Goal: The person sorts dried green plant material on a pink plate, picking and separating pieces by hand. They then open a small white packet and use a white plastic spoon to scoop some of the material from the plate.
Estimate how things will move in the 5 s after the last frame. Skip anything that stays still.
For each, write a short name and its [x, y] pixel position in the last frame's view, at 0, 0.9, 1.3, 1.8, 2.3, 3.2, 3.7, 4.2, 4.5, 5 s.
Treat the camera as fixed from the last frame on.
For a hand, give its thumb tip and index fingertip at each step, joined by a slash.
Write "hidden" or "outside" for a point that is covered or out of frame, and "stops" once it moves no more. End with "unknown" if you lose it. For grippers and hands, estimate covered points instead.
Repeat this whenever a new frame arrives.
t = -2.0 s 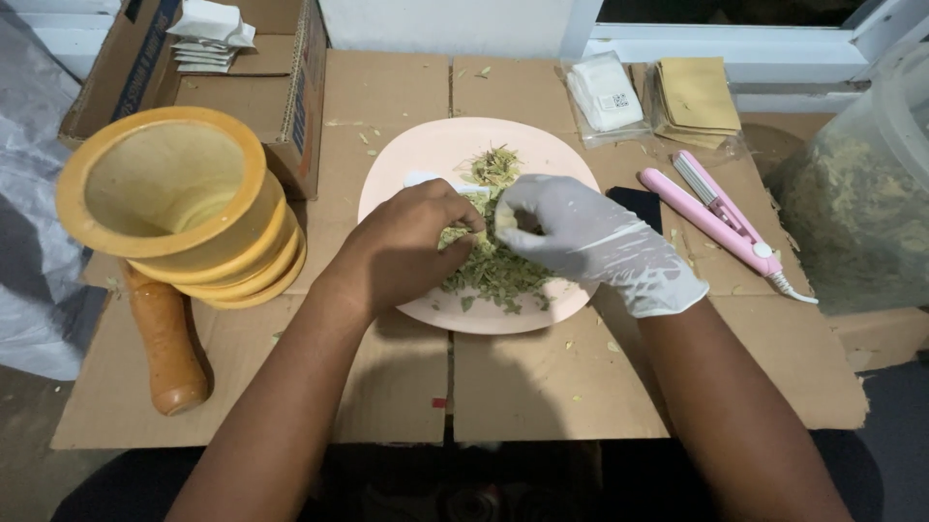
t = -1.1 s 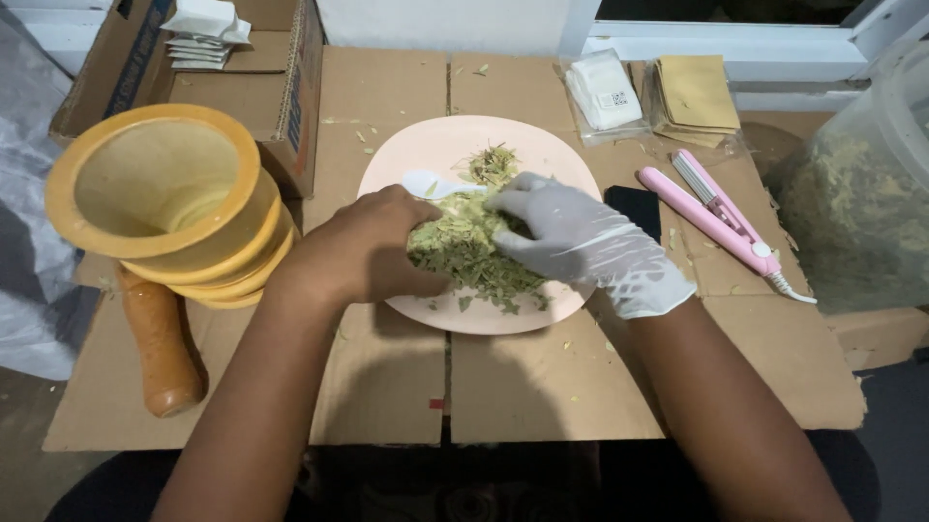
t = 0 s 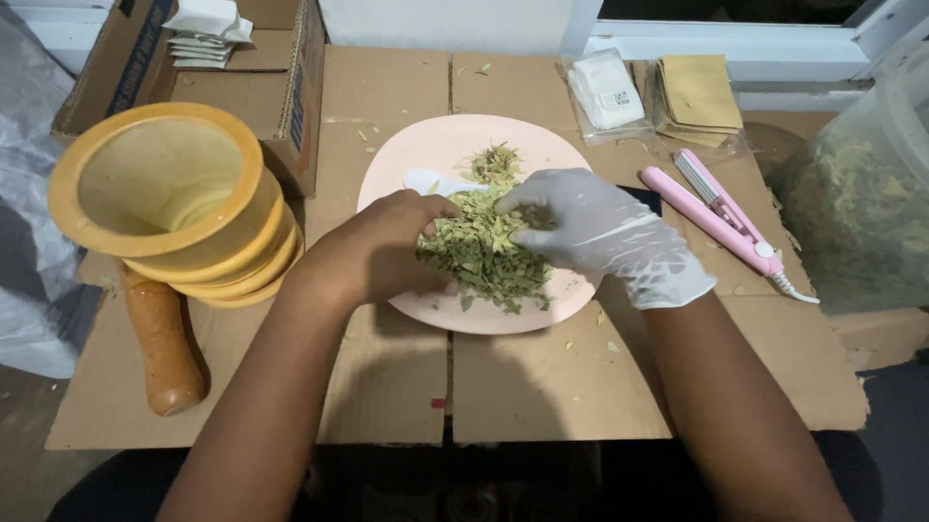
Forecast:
left hand: [448, 284]/[451, 213] [483, 248]/[480, 206] [465, 239]/[474, 193] [458, 234]/[459, 218] [464, 247]/[457, 220] [475, 237]/[475, 231] [470, 229]/[468, 229] [468, 229]/[463, 226] [463, 246]/[463, 242] [438, 262]/[443, 235]
right hand: [514, 238]/[501, 213] [489, 253]/[485, 218] [509, 219]/[498, 212] [530, 197]/[524, 192] [512, 244]/[514, 232] [488, 225]/[506, 229] [488, 229]/[501, 221] [491, 220]/[495, 215] [513, 186]/[514, 163] [509, 247]/[506, 222]

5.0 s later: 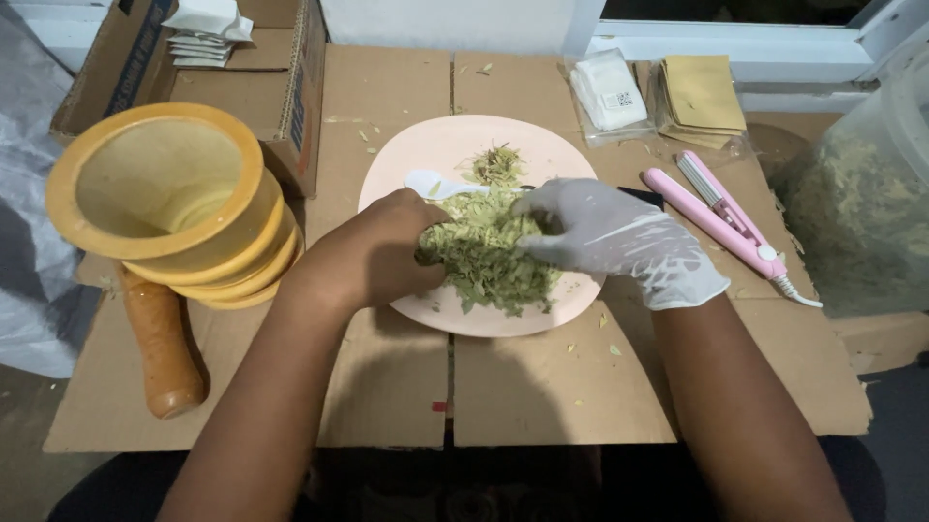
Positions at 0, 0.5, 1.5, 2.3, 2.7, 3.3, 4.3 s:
left hand: [441, 265]/[446, 237] [475, 300]/[464, 217] [449, 279]/[463, 215] [471, 287]/[485, 237] [466, 276]/[481, 235] [464, 226]/[463, 202] [472, 212]/[465, 195]
right hand: [513, 250]/[509, 225] [535, 302]/[527, 239] [514, 278]/[501, 246] [515, 268]/[510, 247] [494, 281]/[492, 254] [505, 244]/[501, 223] [483, 235]/[487, 229]

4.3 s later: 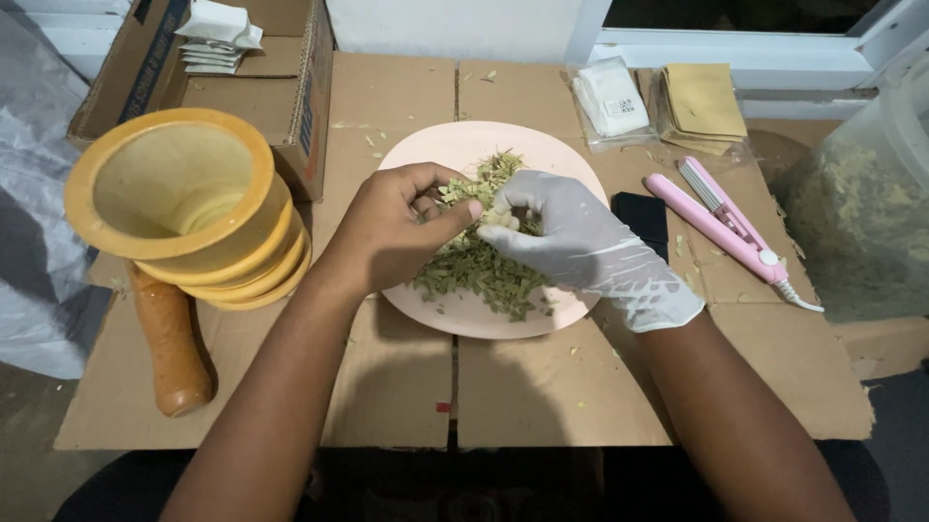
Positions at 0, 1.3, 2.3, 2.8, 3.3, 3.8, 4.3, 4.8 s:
left hand: [475, 213]/[468, 197] [438, 281]/[448, 221] [424, 258]/[442, 236] [447, 275]/[459, 222] [462, 265]/[466, 238] [465, 248]/[464, 230] [458, 235]/[441, 218] [450, 224]/[441, 214]
right hand: [486, 236]/[490, 231] [508, 233]/[493, 217] [546, 253]/[547, 242] [513, 278]/[505, 224] [508, 258]/[500, 233] [508, 255]/[497, 231] [528, 236]/[519, 214] [520, 234]/[521, 207]

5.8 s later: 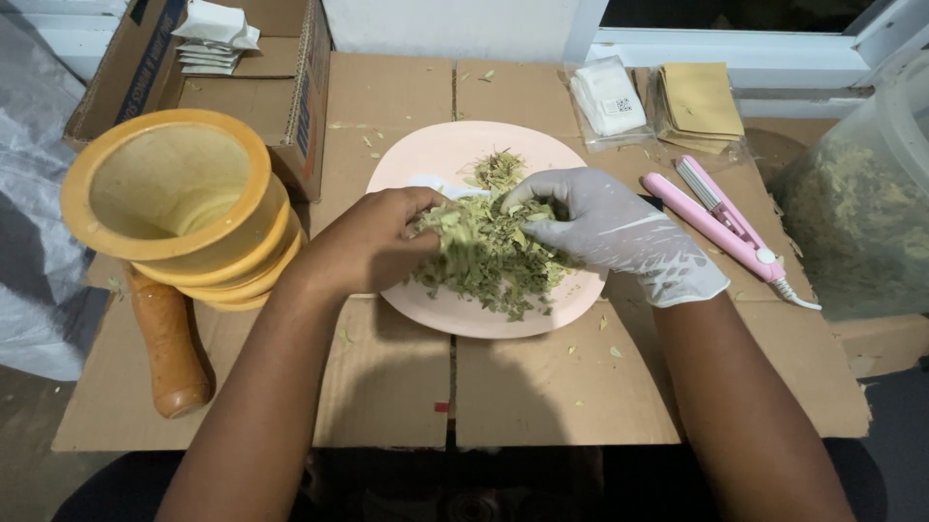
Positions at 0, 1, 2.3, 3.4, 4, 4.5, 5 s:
pile of dried green leaves: [488, 251] [488, 256] [495, 255] [506, 259] [497, 260] stops
left hand: [433, 236]/[451, 221] [420, 248]/[446, 229] [462, 296]/[471, 223] [478, 280]/[489, 262] [466, 251]/[468, 243] [450, 217]/[471, 219] [461, 220]/[468, 224]
right hand: [524, 238]/[508, 217] [544, 263]/[522, 239] [546, 311]/[514, 219] [501, 209]/[492, 213] [502, 220]/[506, 218] [499, 221]/[517, 218] [509, 210]/[503, 212]

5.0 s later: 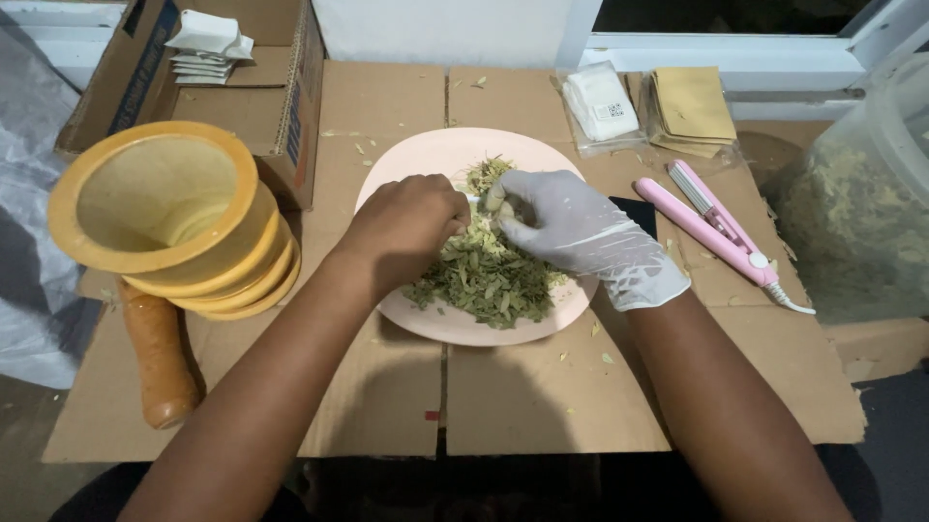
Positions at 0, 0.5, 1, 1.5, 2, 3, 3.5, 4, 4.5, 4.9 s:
left hand: [452, 227]/[460, 230] [460, 231]/[464, 197] [453, 226]/[461, 181] [458, 223]/[468, 177] [457, 226]/[463, 175] [455, 206]/[445, 158] [451, 215]/[454, 149] [435, 208]/[442, 154] [418, 233]/[438, 208] [402, 251]/[423, 233]
right hand: [499, 217]/[493, 218] [491, 215]/[474, 201] [488, 213]/[470, 190] [482, 215]/[470, 197] [474, 216]/[460, 189] [483, 197]/[467, 169] [488, 192]/[480, 159] [503, 163]/[499, 133] [535, 257]/[514, 224] [528, 279]/[519, 248]

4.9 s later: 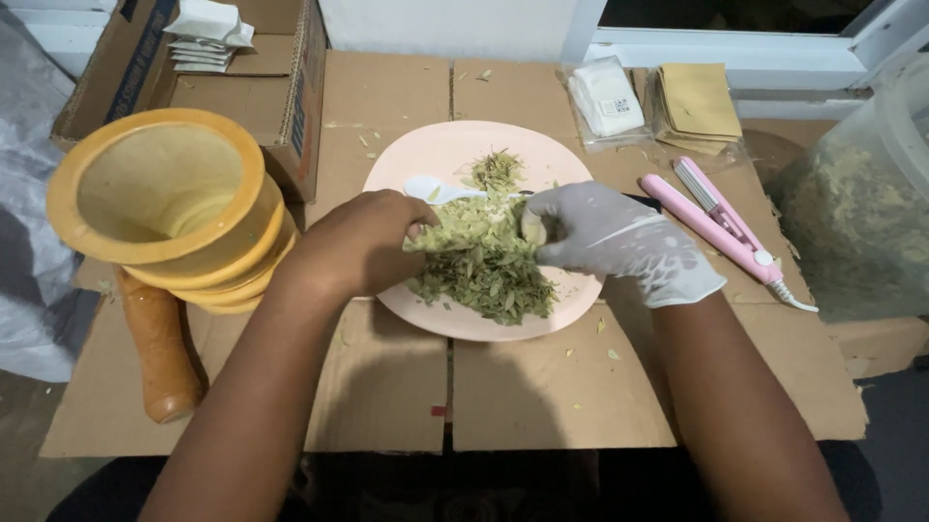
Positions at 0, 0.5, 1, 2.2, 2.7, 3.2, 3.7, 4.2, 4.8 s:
left hand: [409, 247]/[429, 229] [425, 285]/[435, 224] [397, 276]/[419, 214] [445, 266]/[465, 259] [451, 237]/[462, 241] [448, 246]/[464, 242] [446, 238]/[466, 212] [480, 239]/[499, 223] [475, 229]/[492, 203]
right hand: [534, 275]/[524, 244] [527, 310]/[514, 233] [537, 310]/[538, 224] [481, 265]/[489, 262] [537, 246]/[538, 229] [514, 303]/[515, 287] [523, 284]/[516, 267] [518, 254]/[521, 257] [512, 257]/[516, 238]

